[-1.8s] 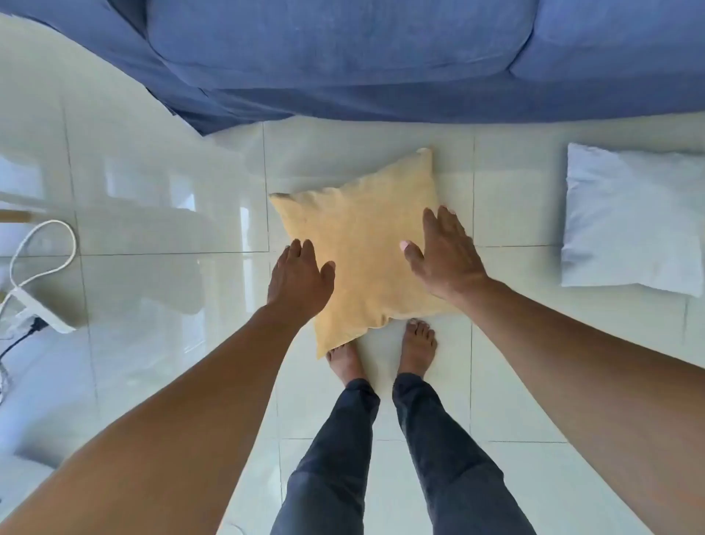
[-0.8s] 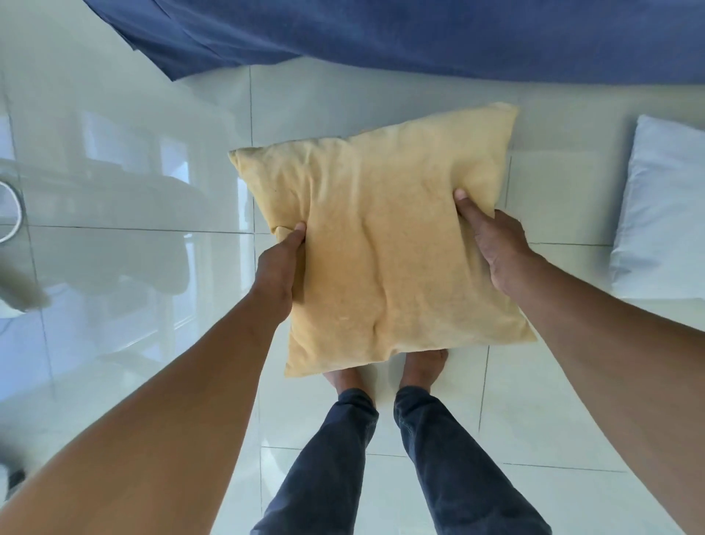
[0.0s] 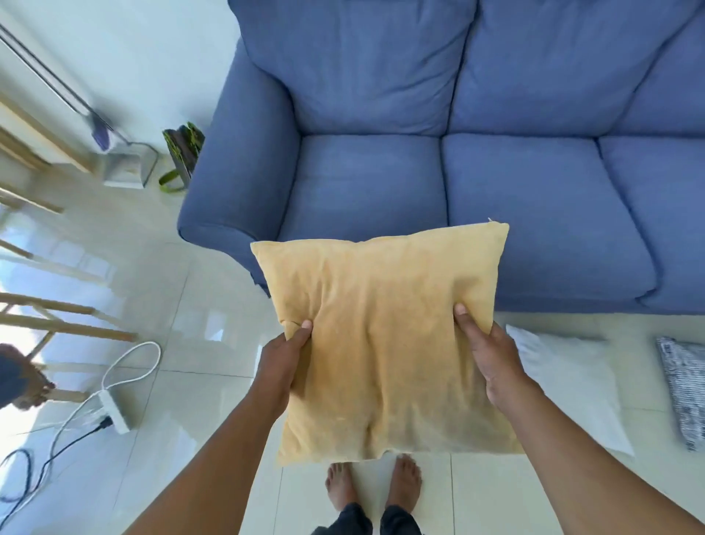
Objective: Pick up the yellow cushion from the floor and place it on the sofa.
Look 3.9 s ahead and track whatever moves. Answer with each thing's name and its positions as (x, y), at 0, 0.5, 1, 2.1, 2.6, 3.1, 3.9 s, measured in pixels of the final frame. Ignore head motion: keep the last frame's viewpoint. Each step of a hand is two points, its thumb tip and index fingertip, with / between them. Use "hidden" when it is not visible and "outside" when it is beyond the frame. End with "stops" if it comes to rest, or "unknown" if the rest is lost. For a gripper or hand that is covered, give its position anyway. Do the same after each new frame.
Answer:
yellow cushion: (386, 342) (392, 248) (379, 174) (376, 121) (380, 137) (379, 141) (376, 148)
left hand: (310, 319)/(309, 330) (309, 211)/(309, 217) (298, 127)/(299, 124) (321, 63)/(319, 56) (312, 35)/(307, 36) (304, 23)/(301, 21) (351, 40)/(345, 41)
right hand: (458, 305)/(455, 313) (494, 176)/(483, 198) (447, 51)/(450, 86) (412, 33)/(421, 40) (427, 16)/(433, 28) (434, 20)/(436, 22) (439, 37)/(460, 42)

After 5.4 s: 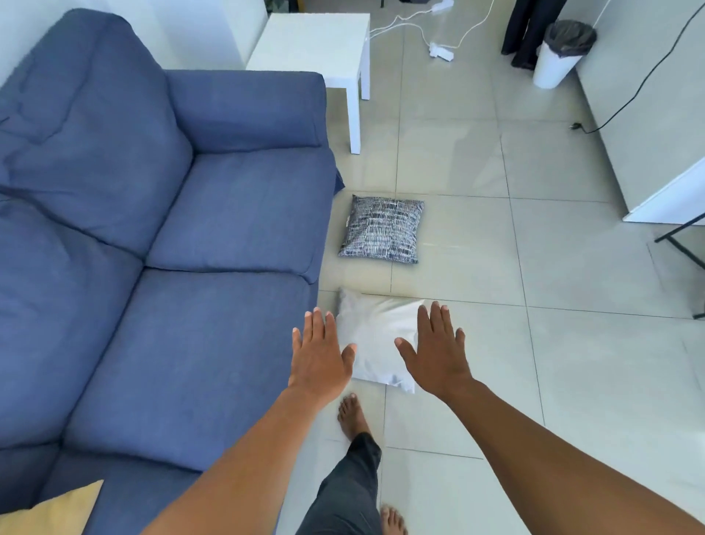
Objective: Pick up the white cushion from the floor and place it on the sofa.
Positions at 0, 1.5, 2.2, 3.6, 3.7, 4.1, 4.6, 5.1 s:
white cushion: (380, 336) (374, 343) (380, 302) (164, 322) (151, 327) (116, 338) (130, 341) (128, 339)
left hand: (348, 339)/(324, 310) (351, 310)/(343, 320) (340, 254)/(337, 264) outside/(1, 361) outside outside outside outside
right hand: (401, 336)/(426, 306) (397, 311)/(410, 321) (413, 246)/(420, 259) (76, 239)/(81, 235) (60, 247)/(67, 243) (47, 267)/(54, 262) (28, 250)/(29, 249) (38, 244)/(49, 242)

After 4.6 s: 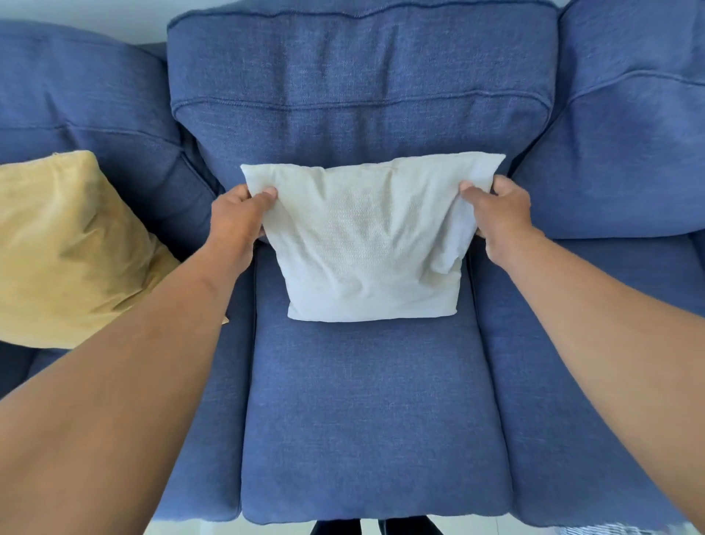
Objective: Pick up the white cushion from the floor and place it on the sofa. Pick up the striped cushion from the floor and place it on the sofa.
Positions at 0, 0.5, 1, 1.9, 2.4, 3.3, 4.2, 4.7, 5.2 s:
white cushion: (372, 239) (374, 236) (347, 228) stops
black-and-white striped cushion: (611, 529) (611, 529) (611, 529) (611, 529) (611, 529) (616, 529) outside outside outside
left hand: (269, 190)/(270, 190) (246, 212)/(251, 210) (449, 403)/(440, 353) outside outside (653, 508)/(616, 477) outside outside outside
right hand: (469, 181)/(471, 183) (485, 209)/(490, 207) (601, 450)/(621, 431) outside outside outside outside outside outside

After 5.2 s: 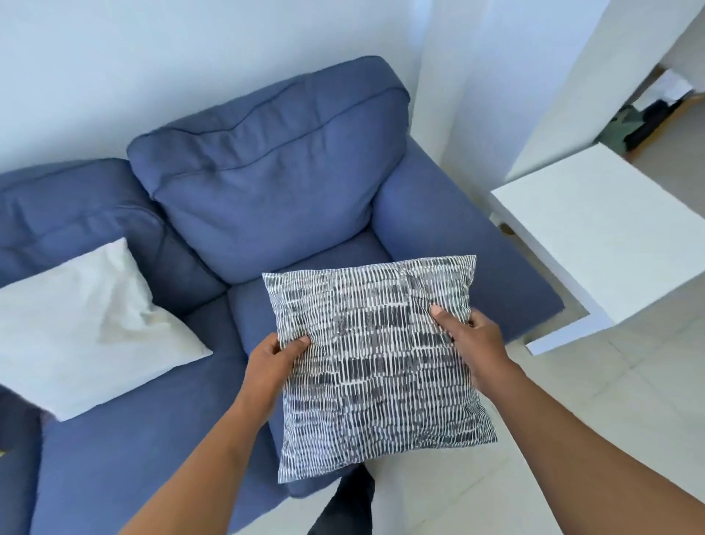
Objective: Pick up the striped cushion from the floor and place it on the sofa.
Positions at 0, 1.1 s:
black-and-white striped cushion: (378, 362) (300, 229)
left hand: (305, 337)/(304, 339) (255, 242)/(248, 245)
right hand: (436, 306)/(442, 310) (339, 207)/(359, 198)

